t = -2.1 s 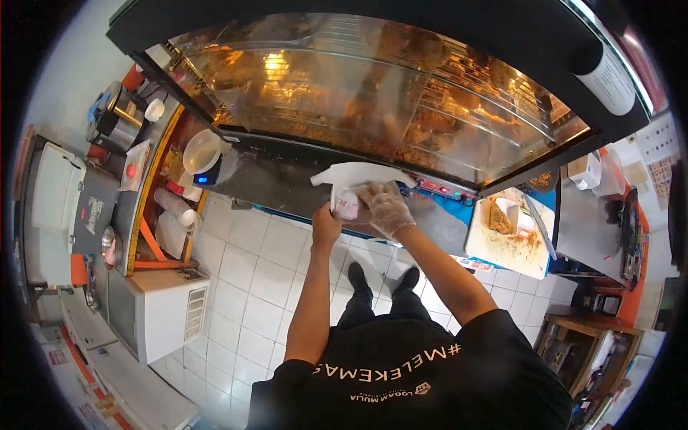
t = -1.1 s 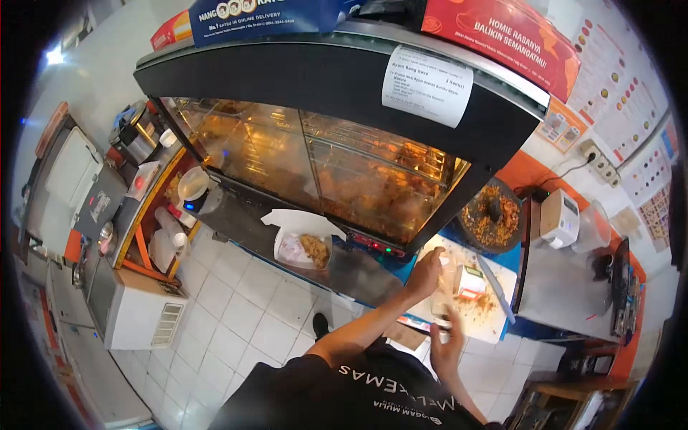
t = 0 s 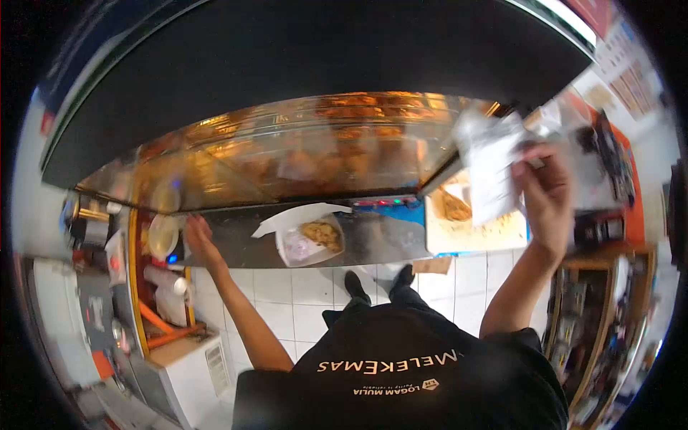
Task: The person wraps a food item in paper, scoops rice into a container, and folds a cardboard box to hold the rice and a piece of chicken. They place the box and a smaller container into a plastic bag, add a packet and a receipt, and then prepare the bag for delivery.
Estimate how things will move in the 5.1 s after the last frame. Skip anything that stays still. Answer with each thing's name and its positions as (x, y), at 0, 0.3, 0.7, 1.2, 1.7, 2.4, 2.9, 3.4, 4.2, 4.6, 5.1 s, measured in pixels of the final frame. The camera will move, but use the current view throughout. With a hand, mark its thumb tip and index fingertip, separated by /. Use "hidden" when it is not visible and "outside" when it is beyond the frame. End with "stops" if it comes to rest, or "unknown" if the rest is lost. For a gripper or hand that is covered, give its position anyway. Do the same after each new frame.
red cardboard meal box: (308, 238) (308, 238) (316, 241) (503, 256) (562, 177) (564, 155) stops
small white and orange chicken box: (454, 204) (454, 204) (467, 203) (569, 228) (577, 187) (582, 159) stops
white paper receipt: (491, 163) (472, 254) (462, 238) (570, 270) (587, 216) (578, 181) (570, 180) stops
fried chicken piece: (321, 234) (321, 234) (329, 237) (510, 255) (565, 179) (568, 155) (572, 160) stops
dark sauce packet: hidden hidden hidden hidden hidden hidden hidden (617, 153) (635, 153) (598, 160) (578, 151)
left hand: (198, 226)/(195, 218) (277, 242)/(273, 240) (285, 248)/(281, 246) (479, 249)/(469, 245) (555, 170)/(551, 171) (559, 153)/(555, 153) (559, 167)/(553, 162) (586, 204)/(581, 205) (603, 226)/(599, 228) (587, 208)/(581, 206) (585, 166)/(582, 167)
right hand: (514, 172)/(521, 157) (472, 237)/(469, 238) (468, 223)/(464, 229) (575, 252)/(572, 256) (588, 201)/(586, 203) (580, 183)/(579, 176) (605, 184)/(602, 183) (619, 155)/(619, 154) (636, 155)/(635, 154) (608, 155)/(605, 154) (599, 178)/(596, 176)

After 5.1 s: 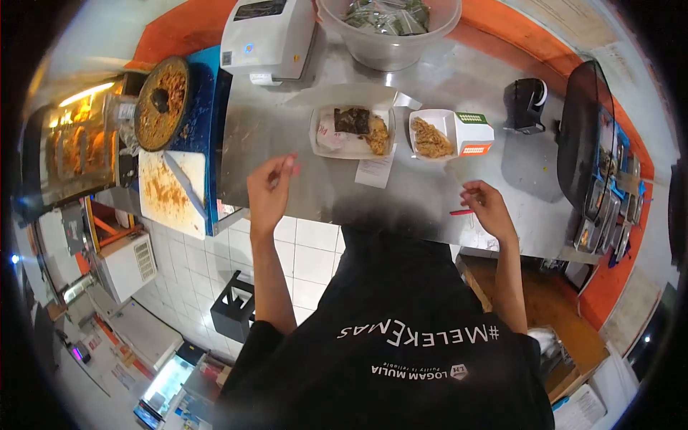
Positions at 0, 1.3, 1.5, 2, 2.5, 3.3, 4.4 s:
green sauce packet: hidden hidden hidden hidden (346, 66) (346, 123) (346, 123)
red pen: (462, 212) (470, 205) (467, 195) (459, 188) (463, 196) (386, 176) (392, 171)
left hand: (296, 168)/(298, 166) (379, 21)/(380, 21) (381, 8)/(384, 5) outside (351, 60)/(350, 40) (364, 205)/(367, 188) (311, 128)/(290, 102)
right hand: (466, 199)/(465, 189) (471, 210)/(472, 208) (468, 200)/(470, 198) (458, 193)/(461, 190) (459, 196)/(462, 191) (381, 175)/(382, 171) (406, 163)/(405, 137)

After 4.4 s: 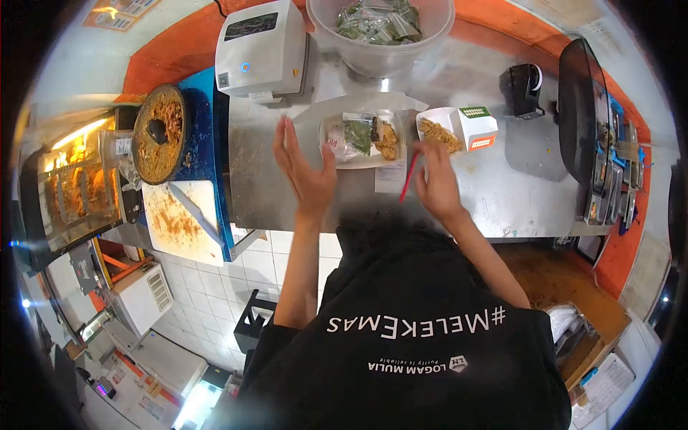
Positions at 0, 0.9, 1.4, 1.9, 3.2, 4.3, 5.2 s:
red pen: (410, 176) (418, 161) stops
white sticker label: hidden (259, 93) (259, 93) (259, 93) (251, 102) stops
left hand: (327, 144)/(303, 121) (335, 172)/(313, 145) (342, 184)/(316, 147) (332, 179)/(329, 150) (254, 109)/(248, 99) (257, 110)/(260, 101) (261, 110)/(261, 101)
right hand: (422, 167)/(419, 142) (377, 153)/(376, 123) (375, 163)/(379, 122) (382, 162)/(374, 130) (266, 99)/(266, 101) (266, 106)/(273, 97) (266, 116)/(269, 99)

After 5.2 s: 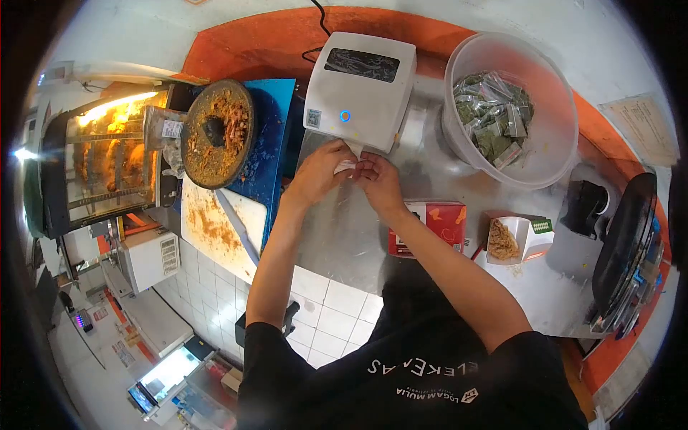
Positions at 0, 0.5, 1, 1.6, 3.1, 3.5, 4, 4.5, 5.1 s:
red cardboard meal box: (430, 228) (430, 228) (430, 228) (430, 228) (432, 215) (432, 214) (421, 222) stops
small white and orange chicken box: (518, 239) (518, 239) (518, 239) (518, 239) (518, 239) (518, 239) (518, 241) (515, 204) (509, 224)
white sticker label: (346, 166) (348, 165) (347, 168) (348, 163) (426, 239) (428, 240) hidden hidden hidden
left hand: (351, 173)/(353, 162) (351, 171)/(355, 157) (353, 169)/(355, 160) (347, 167)/(347, 162) (428, 249)/(421, 228) (425, 250)/(422, 228) (513, 269)/(514, 230) (523, 202)/(515, 196) (512, 227)/(494, 221)
right hand: (353, 177)/(358, 155) (358, 176)/(365, 154) (355, 176)/(359, 156) (356, 174)/(360, 156) (434, 239)/(437, 246) (437, 240)/(439, 247) (523, 264)/(514, 270) (550, 224)/(551, 212) (545, 246)/(542, 229)

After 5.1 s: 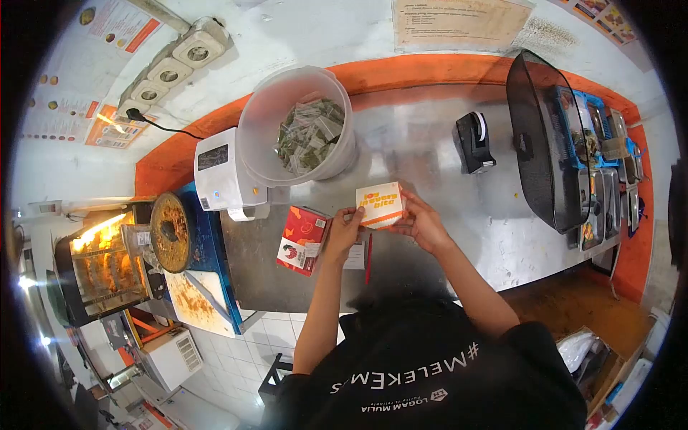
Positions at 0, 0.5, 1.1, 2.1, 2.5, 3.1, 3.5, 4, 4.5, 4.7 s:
small white and orange chicken box: (381, 205) (382, 208) (378, 200) (286, 245) (286, 245) (286, 245) (286, 245) (278, 237) (275, 275) (283, 289)
white sticker label: (242, 213) (242, 213) (242, 213) (242, 213) (240, 217) (241, 220) (266, 255) (318, 259) (275, 275) (283, 281)
left hand: (362, 208)/(356, 211) (362, 213)/(359, 219) (367, 211)/(356, 204) (235, 228)/(224, 224) (222, 232)/(219, 225) (216, 218)/(215, 215) (252, 272)/(239, 259) (287, 262)/(271, 223) (272, 304)/(277, 254) (264, 288)/(288, 275)
right hand: (402, 205)/(401, 192) (403, 212)/(403, 207) (402, 201)/(402, 194) (252, 234)/(255, 220) (241, 228)/(243, 221) (239, 225)/(241, 220) (253, 258)/(257, 257) (307, 268)/(312, 265) (274, 289)/(294, 290) (293, 300)/(314, 296)

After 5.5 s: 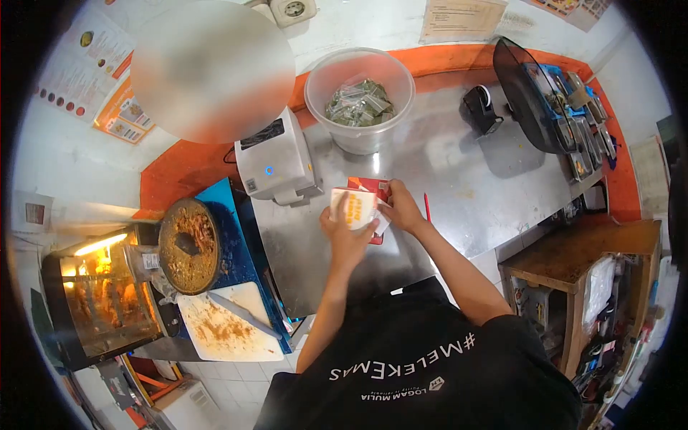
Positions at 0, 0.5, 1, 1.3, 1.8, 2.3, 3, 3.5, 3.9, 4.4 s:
red cardboard meal box: (369, 201) (363, 212) (489, 239) (571, 311) (582, 337) (581, 338) (581, 338) (581, 338) hidden hidden
small white and orange chicken box: (353, 209) (361, 213) (499, 259) (578, 317) (593, 339) (594, 339) (594, 339) (594, 339) hidden hidden
white paper receipt: (382, 224) (384, 224) (511, 299) (550, 322) (583, 343) (583, 344) (583, 344) hidden hidden hidden
clear plastic bag: hidden hidden (597, 288) (597, 288) (597, 288) (600, 294) (626, 357) (617, 391) (611, 394) (596, 402)
left hand: (370, 223)/(346, 197) (345, 228)/(330, 229) (494, 262)/(475, 247) (573, 311)/(573, 294) (601, 325)/(601, 320) (605, 293)/(606, 291) (636, 357)/(635, 355) unknown
right hand: (384, 203)/(389, 192) (365, 197)/(370, 182) (517, 268)/(525, 246) (586, 328)/(585, 325) (592, 344)/(587, 346) (578, 375)/(574, 374) (602, 363)/(604, 358) (603, 363)/(605, 358) (601, 399)/(608, 391) (600, 407)/(600, 403)

